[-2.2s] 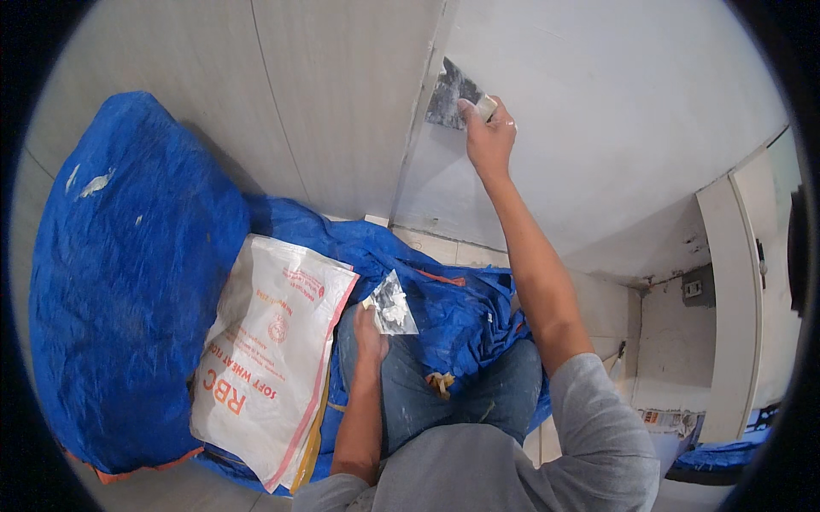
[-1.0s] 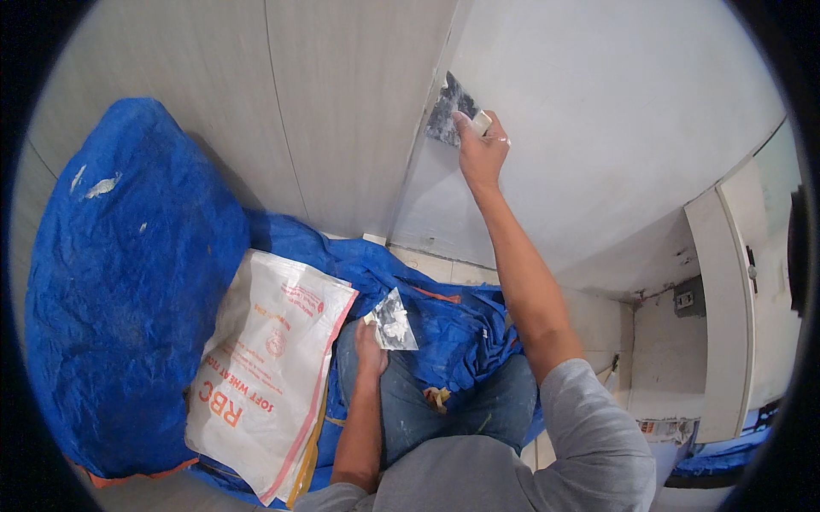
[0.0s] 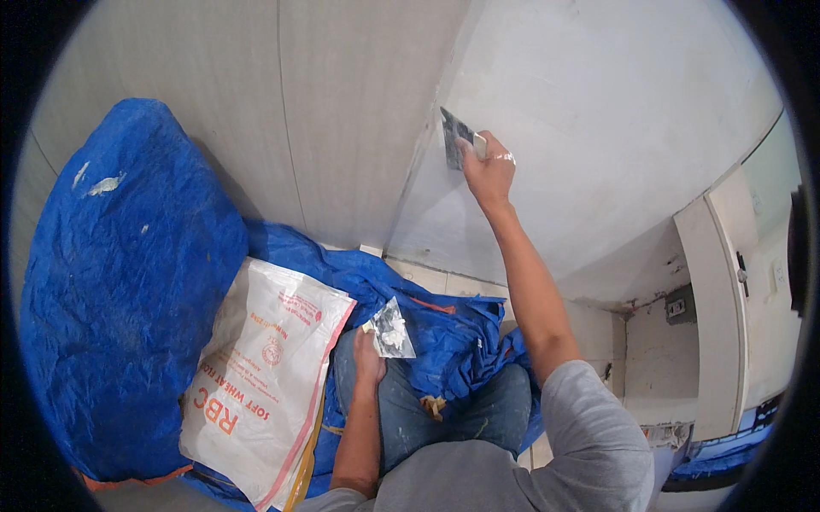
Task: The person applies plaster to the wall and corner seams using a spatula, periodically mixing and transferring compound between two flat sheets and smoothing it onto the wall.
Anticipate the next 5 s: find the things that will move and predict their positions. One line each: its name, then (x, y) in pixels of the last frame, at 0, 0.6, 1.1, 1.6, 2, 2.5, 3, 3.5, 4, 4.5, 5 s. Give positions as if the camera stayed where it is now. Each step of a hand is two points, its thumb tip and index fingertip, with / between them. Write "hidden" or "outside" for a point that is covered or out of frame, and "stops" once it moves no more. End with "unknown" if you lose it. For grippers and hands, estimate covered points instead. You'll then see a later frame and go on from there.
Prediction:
dark metal putty knife with cream handle: (459, 138) (510, 84) (484, 94) (464, 137) (504, 53) (465, 323) (495, 348) (506, 371) (494, 370) (481, 354) (470, 261)
shiny putty knife loaded with white plaster: (389, 332) (387, 331) (388, 331) (390, 330) (388, 329) (423, 337) (439, 345) (442, 352) (448, 359) (432, 345) (370, 331)
left hand: (371, 330)/(377, 321) (370, 331)/(375, 321) (371, 330)/(377, 320) (372, 329)/(377, 320) (372, 329)/(377, 319) (402, 332)/(410, 320) (410, 349)/(415, 338) (413, 357)/(416, 347) (421, 364)/(424, 352) (408, 352)/(411, 340) (349, 334)/(346, 322)
right hand: (463, 142)/(473, 146) (509, 88)/(518, 94) (494, 93)/(504, 102) (474, 141)/(483, 136) (509, 54)/(525, 61) (470, 289)/(462, 290) (497, 352)/(500, 346) (515, 365)/(513, 364) (504, 363)/(507, 365) (485, 349)/(488, 349) (485, 249)/(478, 245)

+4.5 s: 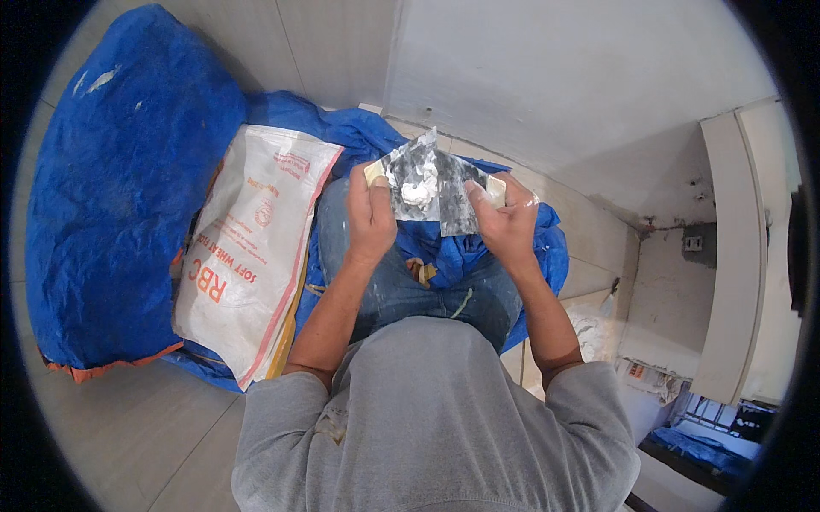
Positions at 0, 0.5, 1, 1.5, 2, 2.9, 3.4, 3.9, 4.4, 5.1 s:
dark metal putty knife with cream handle: (465, 192) (465, 102) (436, 4) outside outside outside outside outside outside (424, 19)
shiny putty knife loaded with white plaster: (409, 174) (363, 184) (364, 182) (367, 183) (364, 187) (368, 183) stops
left hand: (380, 178)/(386, 168) (340, 186)/(339, 175) (343, 183)/(343, 173) (345, 186)/(345, 176) (345, 189)/(340, 182) (346, 184)/(348, 176) stops
right hand: (470, 185)/(475, 187) (482, 90)/(475, 89) (441, 9)/(450, 13) outside/(442, 8) outside/(462, 16) outside/(473, 3) outside/(448, 7) outside/(472, 6) outside/(490, 9) (426, 18)/(440, 34)

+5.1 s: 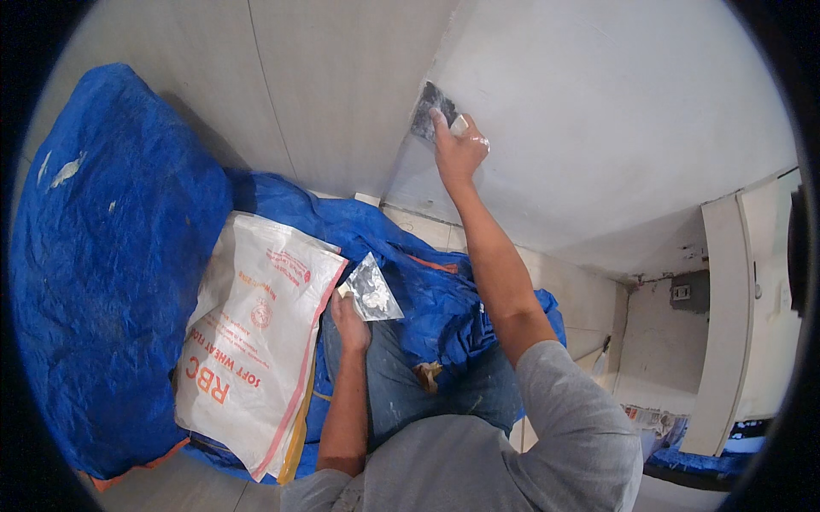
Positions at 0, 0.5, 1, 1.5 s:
dark metal putty knife with cream handle: (434, 113) (446, 126) (452, 111) (445, 105)
right hand: (437, 113)/(451, 131) (446, 127)/(459, 151) (456, 111)/(470, 131) (445, 106)/(463, 131)

